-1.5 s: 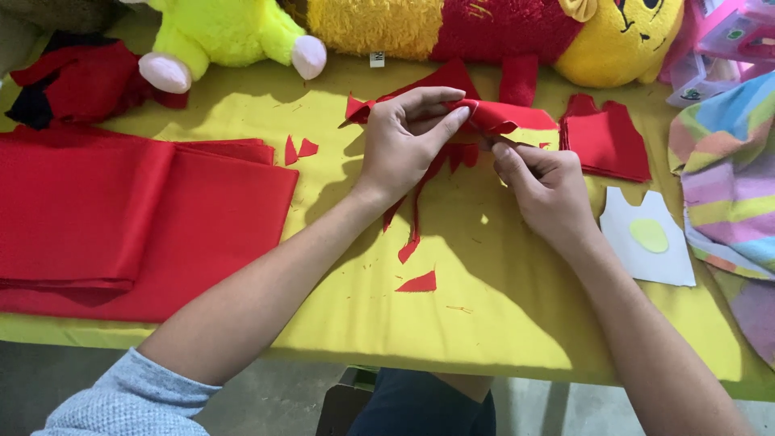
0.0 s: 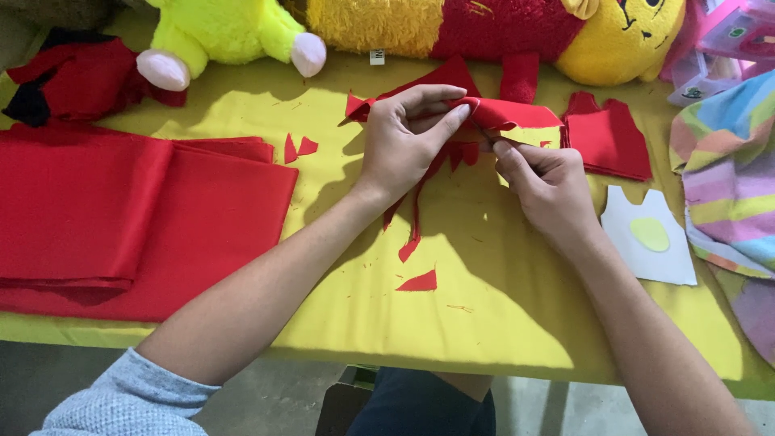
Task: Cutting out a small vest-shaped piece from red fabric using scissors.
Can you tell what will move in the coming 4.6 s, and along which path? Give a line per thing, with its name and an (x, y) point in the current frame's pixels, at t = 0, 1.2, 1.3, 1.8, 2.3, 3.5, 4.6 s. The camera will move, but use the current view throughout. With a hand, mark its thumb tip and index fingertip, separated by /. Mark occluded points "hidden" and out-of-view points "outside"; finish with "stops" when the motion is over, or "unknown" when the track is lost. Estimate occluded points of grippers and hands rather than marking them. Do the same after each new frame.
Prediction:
red fabric piece with chalk outline: (481, 113) (483, 114) (482, 113) (485, 113) (489, 100) (474, 139) (475, 142)
small dark thread snips: (494, 137) (497, 140) (497, 138) (496, 139) (551, 127) (555, 124) (577, 125)
left hand: (468, 110)/(466, 86) (469, 108)/(468, 87) (469, 109)/(469, 87) (470, 106)/(469, 84) (466, 110)/(458, 74) (473, 114)/(470, 88) (472, 131)/(484, 110)
right hand: (494, 144)/(501, 189) (497, 144)/(502, 185) (494, 141)/(500, 185) (497, 145)/(507, 190) (530, 130)/(514, 140) (506, 139)/(537, 153) (537, 126)/(534, 128)

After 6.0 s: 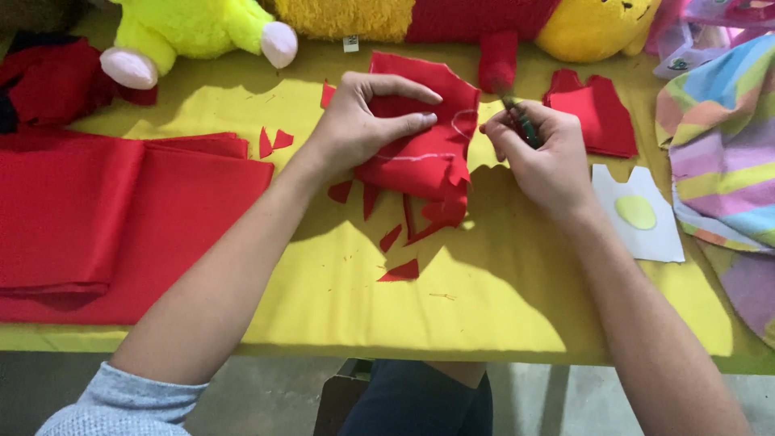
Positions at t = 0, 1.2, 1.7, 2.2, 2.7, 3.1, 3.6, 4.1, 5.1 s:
red fabric piece with chalk outline: (426, 139) (414, 159) (412, 159) (410, 161) (407, 162) (407, 162) (405, 163) (404, 163) (411, 167)
small dark thread snips: (519, 117) (484, 152) (483, 148) (482, 151) (479, 152) stops
left hand: (437, 122)/(440, 100) (425, 144)/(435, 126) (424, 144)/(434, 125) (422, 144)/(433, 128) (420, 144)/(432, 128) (418, 143)/(429, 129) (420, 146)/(431, 131) (419, 146)/(430, 134) (438, 150)/(436, 138)
right hand: (491, 123)/(491, 135) (487, 152)/(496, 186) (488, 153)/(476, 158) (487, 152)/(480, 166) (486, 158)/(475, 152) (484, 160)/(474, 153) (482, 162)/(473, 156) (484, 161)/(484, 174) (482, 163)/(472, 155)

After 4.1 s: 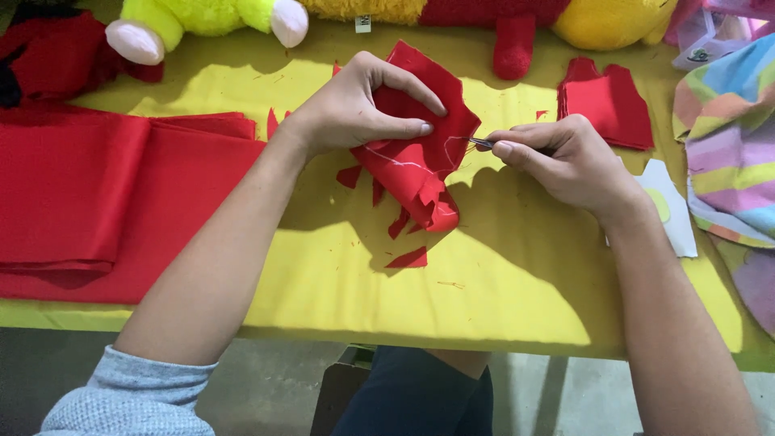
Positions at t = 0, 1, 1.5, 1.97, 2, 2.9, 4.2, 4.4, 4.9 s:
left hand: (432, 130)/(444, 117) (452, 135)/(450, 122) (456, 127)/(460, 115) (458, 130)/(461, 118) stops
right hand: (497, 148)/(495, 162) (495, 150)/(484, 142) (491, 152)/(481, 150) (493, 148)/(484, 153) (493, 149)/(484, 153) (493, 148)/(483, 143) (492, 152)/(479, 154) stops

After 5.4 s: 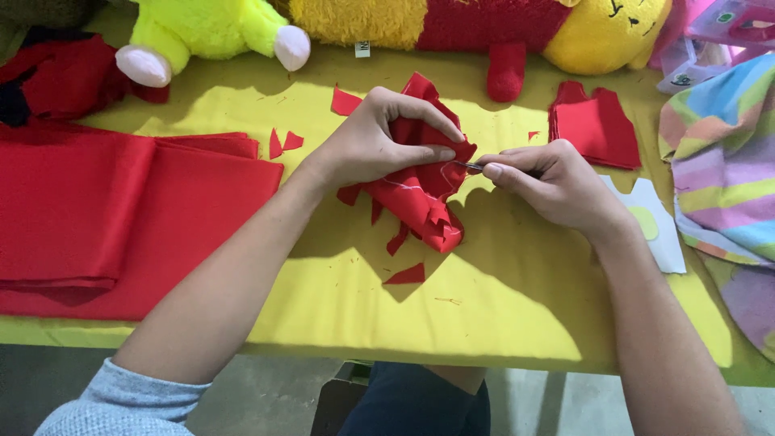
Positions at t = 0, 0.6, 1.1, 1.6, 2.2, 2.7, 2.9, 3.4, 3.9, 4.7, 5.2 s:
small dark thread snips: (481, 167) (479, 169) (479, 169) (480, 166) (486, 164) (493, 153) (490, 158) stops
left hand: (456, 157)/(467, 136) (454, 159)/(467, 136) (456, 159)/(467, 136) (454, 156)/(466, 132) (452, 147)/(461, 127) (455, 157)/(467, 109) (454, 171)/(473, 113) (454, 185)/(480, 124) (455, 178)/(478, 115) stops
right hand: (489, 171)/(468, 163) (487, 172)/(465, 164) (487, 171)/(465, 164) (488, 170)/(467, 163) (498, 168)/(473, 160) (500, 155)/(479, 153) (498, 161)/(478, 153) (496, 169)/(473, 166) stops

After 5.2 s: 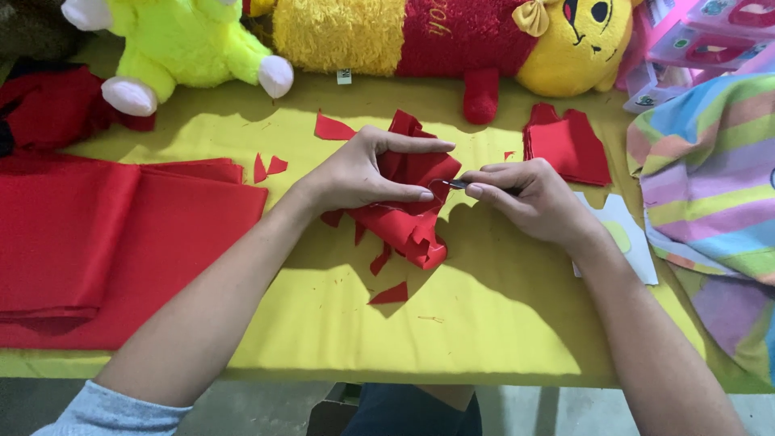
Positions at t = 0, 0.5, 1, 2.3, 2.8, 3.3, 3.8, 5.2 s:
red fabric piece with chalk outline: (406, 208) (406, 211) (408, 217) (404, 223) (404, 223) (404, 226) (403, 226) (448, 200)
small dark thread snips: (464, 184) (462, 188) (461, 197) (462, 203) (460, 203) (460, 206) (461, 205) (489, 147)
left hand: (432, 200)/(450, 141) (432, 204)/(453, 147) (431, 213)/(456, 157) (422, 222)/(452, 170) (422, 223)/(452, 173) (421, 229)/(452, 181) (422, 228)/(452, 180) (429, 153)/(449, 137)
right hand: (468, 186)/(447, 177) (469, 189)/(447, 177) (466, 199)/(445, 190) (470, 208)/(450, 201) (467, 207)/(446, 203) (464, 211)/(444, 207) (468, 210)/(449, 206) (481, 158)/(472, 160)

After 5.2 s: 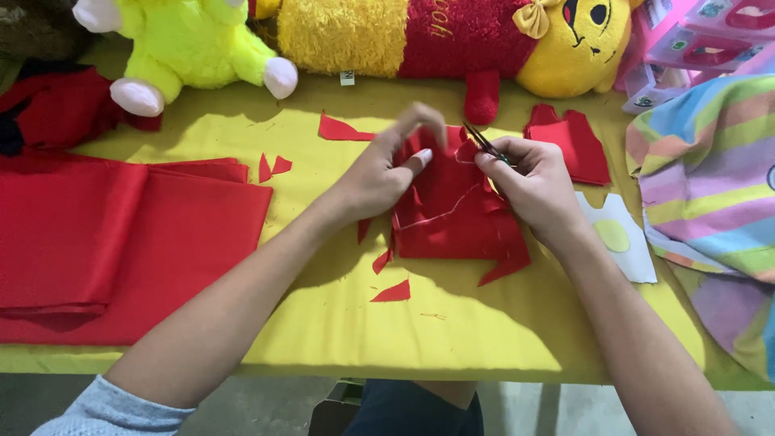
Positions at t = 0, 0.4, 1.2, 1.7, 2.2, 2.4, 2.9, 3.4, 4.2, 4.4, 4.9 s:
small dark thread snips: (490, 148) (489, 145) (490, 159) (482, 169) (480, 169) (478, 168) stops
left hand: (431, 153)/(452, 138) (442, 178)/(452, 172) (442, 165)/(415, 114) (446, 178)/(426, 127) (445, 177)/(424, 127) (445, 176)/(424, 125) (444, 178)/(425, 128) (444, 169)/(414, 129) stops
right hand: (483, 158)/(474, 160) (481, 159)/(475, 161) (489, 164)/(481, 150) (480, 171)/(468, 163) (479, 173)/(468, 164) stops

